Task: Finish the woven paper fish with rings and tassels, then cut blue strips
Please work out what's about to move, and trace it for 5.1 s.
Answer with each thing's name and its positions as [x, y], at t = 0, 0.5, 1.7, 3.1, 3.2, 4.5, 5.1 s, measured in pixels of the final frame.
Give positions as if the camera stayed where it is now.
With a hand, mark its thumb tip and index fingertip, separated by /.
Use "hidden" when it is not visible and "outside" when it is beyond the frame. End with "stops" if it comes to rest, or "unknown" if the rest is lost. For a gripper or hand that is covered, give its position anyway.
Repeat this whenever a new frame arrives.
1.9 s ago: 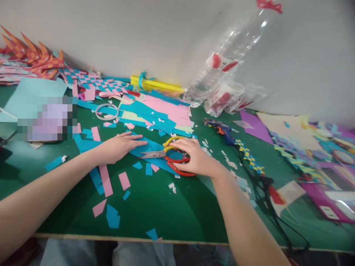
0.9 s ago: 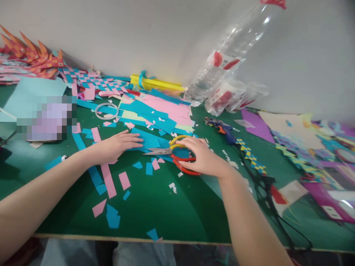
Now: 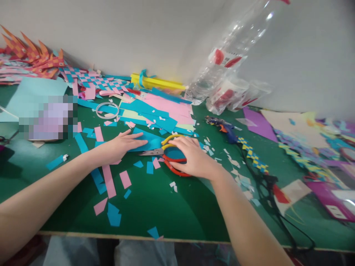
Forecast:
scissors with red and yellow handles: [169, 154] [171, 155] [169, 153] [175, 156] [176, 156] [174, 155] [181, 153]
left hand: [119, 149]/[147, 142] [123, 147]/[148, 140] [122, 146]/[148, 142] [128, 139]/[137, 137] [128, 139]/[137, 137] [131, 140]/[138, 143] [141, 152]/[151, 145]
right hand: [168, 162]/[166, 145] [174, 162]/[170, 147] [174, 159]/[168, 146] [178, 164]/[174, 150] [177, 164]/[174, 150] [175, 163]/[171, 148] [183, 160]/[179, 148]

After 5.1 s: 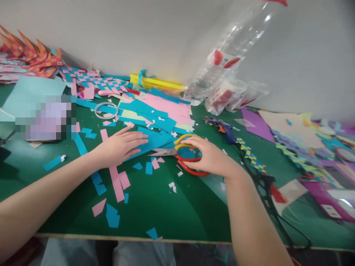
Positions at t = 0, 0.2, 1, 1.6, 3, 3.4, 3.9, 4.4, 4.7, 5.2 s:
scissors with red and yellow handles: [181, 154] [179, 154] [171, 153] [171, 155] [175, 154] [169, 156] [164, 155] [160, 155] stops
left hand: [141, 152]/[150, 145] [135, 153]/[144, 149] [131, 147]/[146, 147] [129, 146]/[147, 144] [134, 150]/[142, 147] [128, 148]/[142, 147] stops
right hand: [183, 161]/[178, 148] [182, 161]/[177, 147] [174, 161]/[170, 145] [174, 162]/[168, 148] [180, 161]/[174, 148] [170, 165]/[167, 148] [168, 162]/[163, 148] [164, 161]/[158, 149] stops

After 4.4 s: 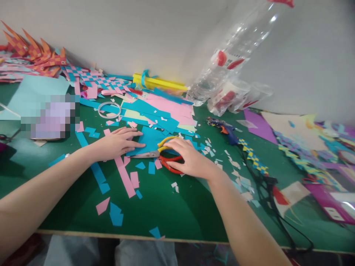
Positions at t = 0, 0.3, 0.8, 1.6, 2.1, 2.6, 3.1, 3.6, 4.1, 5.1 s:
scissors with red and yellow handles: [163, 154] [163, 155] [161, 155] [183, 144] [190, 132] [194, 136] stops
blue paper sheet: [154, 139] [153, 139] [153, 139] [155, 139] [157, 138] [154, 136] [153, 137] [161, 136] stops
long blue paper strip: hidden hidden hidden hidden hidden [149, 143] [148, 143] [141, 127] [125, 127] [117, 128]
left hand: [131, 146]/[144, 147] [131, 147]/[143, 148] [130, 146]/[144, 148] [129, 140]/[139, 136] [131, 144]/[134, 138] [123, 132]/[129, 137] [125, 134]/[121, 138] [120, 119]/[119, 115] [139, 152]/[143, 139] [140, 137]/[137, 133]
right hand: [166, 161]/[161, 149] [166, 161]/[160, 149] [164, 161]/[159, 150] [184, 150]/[182, 138] [192, 136]/[200, 123] [164, 150]/[159, 137] [158, 153]/[160, 151] [164, 140]/[162, 148] [140, 143]/[136, 145] [146, 153]/[146, 148]

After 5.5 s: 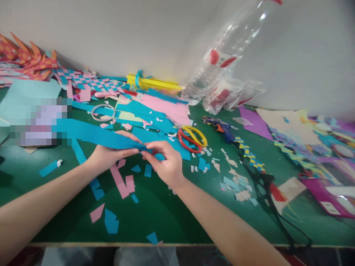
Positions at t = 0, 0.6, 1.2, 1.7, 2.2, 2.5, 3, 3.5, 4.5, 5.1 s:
long blue paper strip: [106, 137] [108, 134] [107, 134] [107, 134] [106, 136] [105, 136] [104, 136] [102, 139] [115, 120] [134, 139]
left hand: [139, 149]/[137, 142] [138, 146]/[135, 142] [138, 146]/[133, 143] [140, 145]/[134, 143] [138, 145]/[133, 144] [139, 145]/[133, 146] [137, 146]/[132, 147] [140, 151]/[137, 152] [90, 106]/[84, 110] unknown
right hand: [144, 153]/[145, 149] [144, 150]/[146, 151] [145, 149]/[147, 156] [146, 149]/[149, 158] [147, 149]/[152, 160] [147, 149]/[151, 159] [145, 151]/[146, 158] [142, 155]/[141, 155] [155, 141]/[155, 145] [142, 166]/[132, 158]

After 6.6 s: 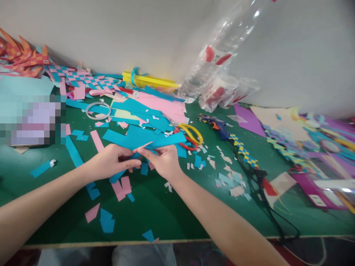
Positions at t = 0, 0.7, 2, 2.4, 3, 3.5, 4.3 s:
long blue paper strip: [144, 151] [138, 153] [124, 144] [126, 149] [121, 141] [124, 147] [115, 144]
left hand: [141, 162]/[137, 169] [138, 160]/[134, 170] [120, 149]/[115, 158] [121, 155]/[108, 161] [80, 109]/[91, 109] [135, 166]/[138, 139] [131, 150]/[135, 146]
right hand: [137, 150]/[135, 151] [148, 137]/[151, 145] [175, 121]/[175, 123] [154, 133]/[153, 132] [149, 139]/[151, 130] [141, 152]/[133, 151] [182, 136]/[185, 128]

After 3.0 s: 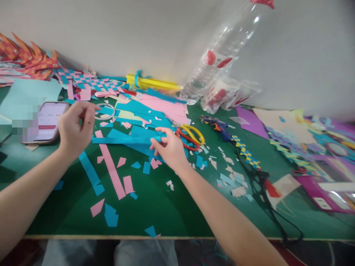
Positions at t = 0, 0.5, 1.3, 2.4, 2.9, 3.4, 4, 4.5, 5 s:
scissors with red and yellow handles: [187, 134] [187, 134] [183, 133] [170, 136] [172, 135] [171, 134] [174, 136] [178, 143] [176, 149]
long blue paper strip: [125, 140] [128, 146] [119, 143] [112, 145] stops
left hand: [89, 108]/[98, 109] [139, 164]/[141, 139] [135, 149]/[138, 145] [134, 168]/[143, 172] unknown
right hand: [152, 138]/[154, 130] [144, 151]/[136, 149] [184, 137]/[187, 129] [169, 142]/[172, 131] [172, 141]/[174, 129] [172, 141]/[174, 129] [175, 144]/[177, 132] [177, 151]/[177, 139] [174, 155]/[172, 145]

